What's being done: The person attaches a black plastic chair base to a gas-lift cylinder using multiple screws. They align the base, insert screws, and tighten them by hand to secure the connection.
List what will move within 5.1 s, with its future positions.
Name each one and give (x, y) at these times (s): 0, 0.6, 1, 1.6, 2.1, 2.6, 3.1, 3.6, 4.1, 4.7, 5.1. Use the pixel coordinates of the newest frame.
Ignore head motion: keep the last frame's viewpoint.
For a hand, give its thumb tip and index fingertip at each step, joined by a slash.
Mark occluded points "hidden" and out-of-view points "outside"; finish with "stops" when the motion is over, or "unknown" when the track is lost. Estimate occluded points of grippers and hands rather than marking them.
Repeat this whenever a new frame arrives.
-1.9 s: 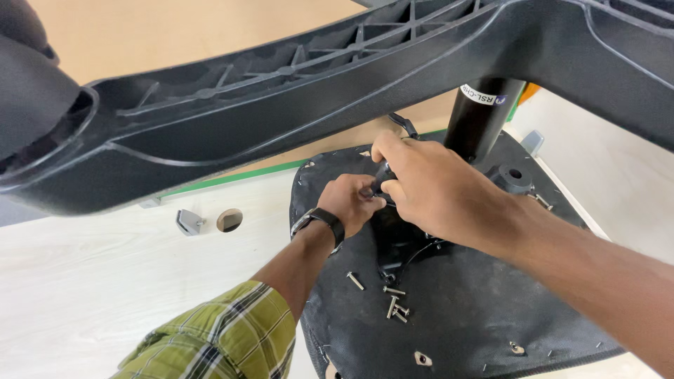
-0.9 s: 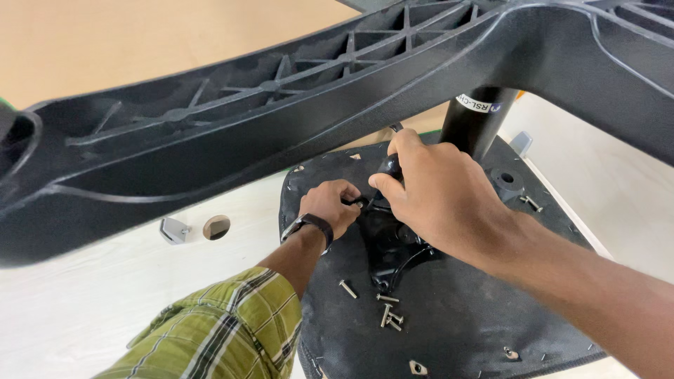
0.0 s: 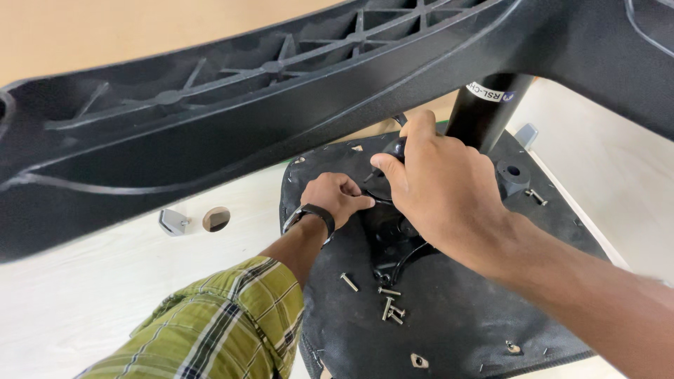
black-handled screwdriver: (394, 152) (392, 153) (392, 159) (390, 170) (387, 166) (377, 182) (379, 184) (383, 167) (379, 173) (376, 175) (382, 167)
left hand: (367, 203)/(355, 200) (359, 198)/(356, 191) (360, 197)/(360, 192) (361, 198)/(365, 197) (364, 197)/(366, 195) (368, 200)/(359, 200) (369, 198)/(360, 200) (358, 200)/(357, 204) (347, 212)/(344, 196) (394, 182)/(382, 172) (386, 186)/(378, 166)
right hand: (376, 159)/(414, 139) (377, 163)/(419, 149) (374, 165)/(416, 156) (383, 181)/(405, 169) (377, 177)/(393, 159) (372, 165)/(408, 169) (368, 162)/(412, 187) (414, 179)/(390, 149) (376, 161)/(407, 163) (397, 175)/(380, 153) (405, 177)/(399, 146)

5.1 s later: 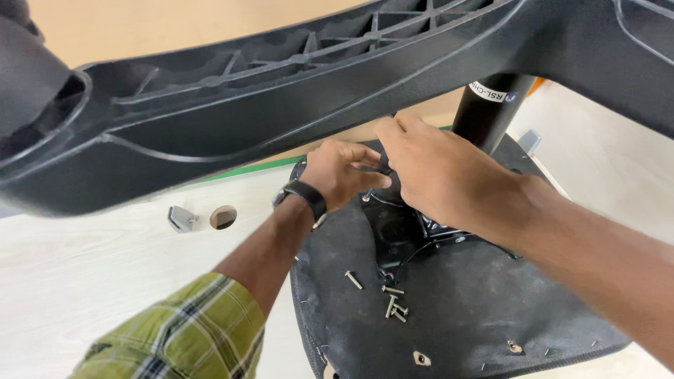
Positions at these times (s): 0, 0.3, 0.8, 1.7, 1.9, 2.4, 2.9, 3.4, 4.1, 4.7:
black-handled screwdriver: (383, 166) (381, 167) (380, 175) (371, 181) (370, 188) (377, 184) (370, 185) (371, 189) (386, 187) (371, 183)
left hand: (387, 185)/(379, 165) (375, 188)/(379, 168) (377, 193)/(384, 169) (393, 195)/(379, 177) (390, 198)/(382, 188) (384, 197)/(384, 182) (388, 196)/(390, 182) (387, 197)/(381, 176) (388, 202)/(392, 183) (381, 191)/(388, 177)
right hand: (405, 175)/(399, 145) (405, 169)/(396, 148) (382, 175)/(411, 170) (373, 161)/(410, 171) (375, 167)/(410, 186) (409, 196)/(400, 171) (375, 184)/(397, 167) (379, 176)/(415, 185) (414, 202)/(399, 170) (379, 182)/(398, 170)

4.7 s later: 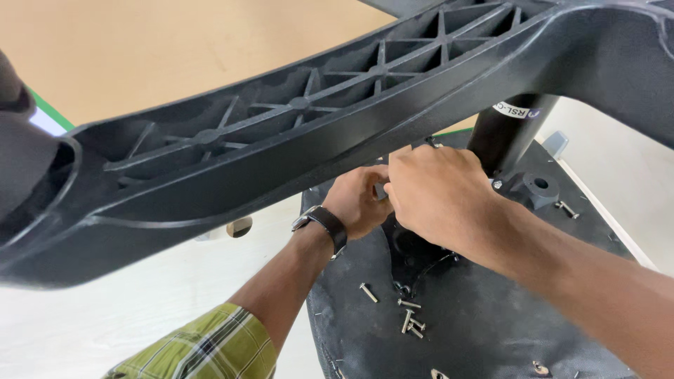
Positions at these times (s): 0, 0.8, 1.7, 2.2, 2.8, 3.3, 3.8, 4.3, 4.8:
black-handled screwdriver: (384, 189) (384, 197) (395, 201) (391, 194) (380, 197) (385, 197) (391, 203) (385, 198) (387, 197)
left hand: (394, 198)/(403, 183) (402, 209)/(393, 191) (399, 213)/(406, 197) (404, 210)/(406, 186) (399, 209)/(394, 182) (394, 203)/(396, 195) (404, 213)/(399, 198) (385, 206)/(389, 202) (398, 211)/(397, 190)
right hand: (393, 189)/(413, 177) (400, 188)/(424, 204) (429, 224)/(417, 192) (402, 197)/(414, 174) (394, 189)/(412, 196) (399, 208)/(428, 225) (429, 220)/(412, 188) (408, 211)/(408, 188) (403, 198)/(415, 200)

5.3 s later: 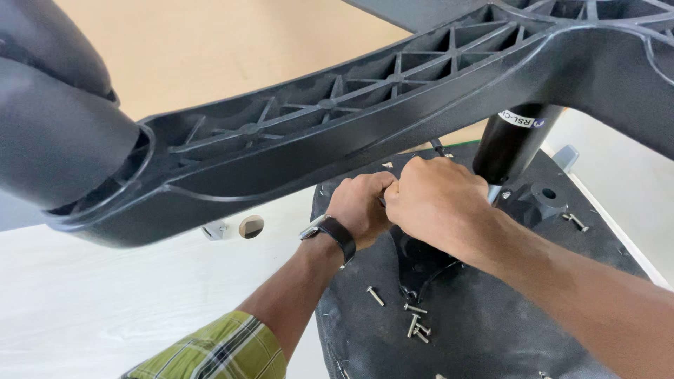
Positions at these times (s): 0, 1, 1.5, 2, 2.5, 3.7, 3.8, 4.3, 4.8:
black-handled screwdriver: (384, 200) (395, 206) (392, 205) (398, 207) (407, 204) (411, 211) (405, 208) (409, 218) (402, 209)
left hand: (400, 207)/(396, 198) (398, 224)/(405, 196) (400, 217)/(413, 197) (405, 217)/(411, 202) (385, 220)/(407, 194) (410, 220)/(416, 207) (408, 222)/(413, 212) (369, 252)/(373, 210) (381, 242)/(383, 211)
right hand: (394, 191)/(417, 206) (406, 212)/(418, 193) (404, 210)/(422, 215) (416, 224)/(426, 197) (428, 217)/(435, 200) (412, 224)/(428, 201) (430, 231)/(430, 209) (409, 220)/(436, 213) (407, 191)/(433, 223)

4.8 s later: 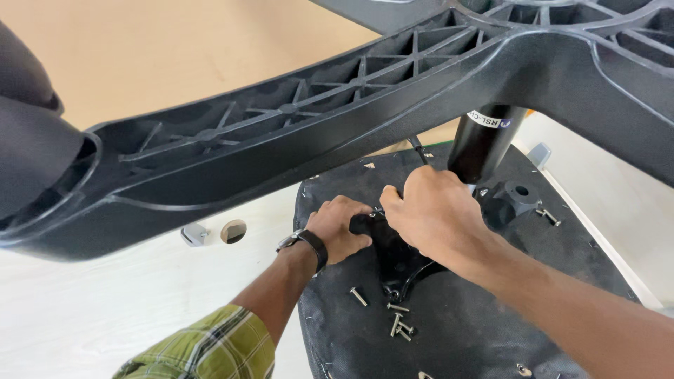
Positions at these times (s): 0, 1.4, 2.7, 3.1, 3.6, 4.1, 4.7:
left hand: (369, 243)/(371, 213) (371, 247)/(370, 208) (362, 229)/(368, 213) (367, 233)/(367, 210) (370, 238)/(369, 211) stops
right hand: (392, 193)/(419, 223) (403, 222)/(425, 219) (399, 220)/(420, 202) (395, 220)/(420, 209) (400, 227)/(426, 213) (398, 231)/(416, 214) (396, 220)/(404, 201)

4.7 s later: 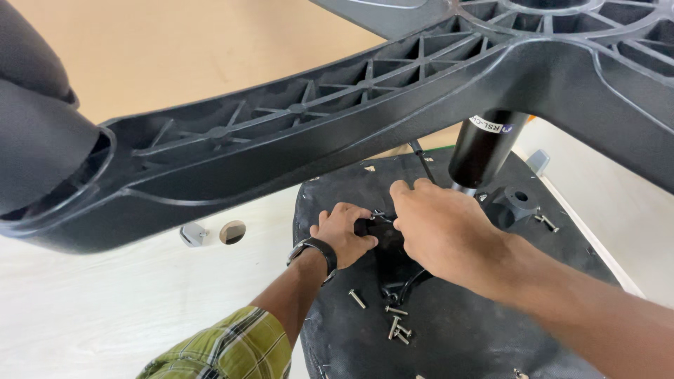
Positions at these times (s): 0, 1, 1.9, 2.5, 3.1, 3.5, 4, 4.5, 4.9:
black-handled screwdriver: (392, 220) (387, 202) (360, 214) (368, 205) (376, 197) (377, 192) (383, 192) (379, 197) (375, 196)
left hand: (374, 243)/(369, 217) (373, 217)/(368, 221) (380, 225)/(377, 210) (364, 216)/(361, 216) (382, 209)/(376, 208) (386, 208)/(377, 196) (386, 207)/(382, 202) (389, 209)/(379, 201) (388, 207)/(377, 194)
right hand: (398, 225)/(406, 207) (389, 214)/(412, 193) (355, 200)/(355, 193) (378, 220)/(351, 193) (383, 187)/(385, 173) (393, 199)/(372, 184) (406, 203)/(373, 193) (378, 187)/(410, 208) (379, 188)/(388, 188)

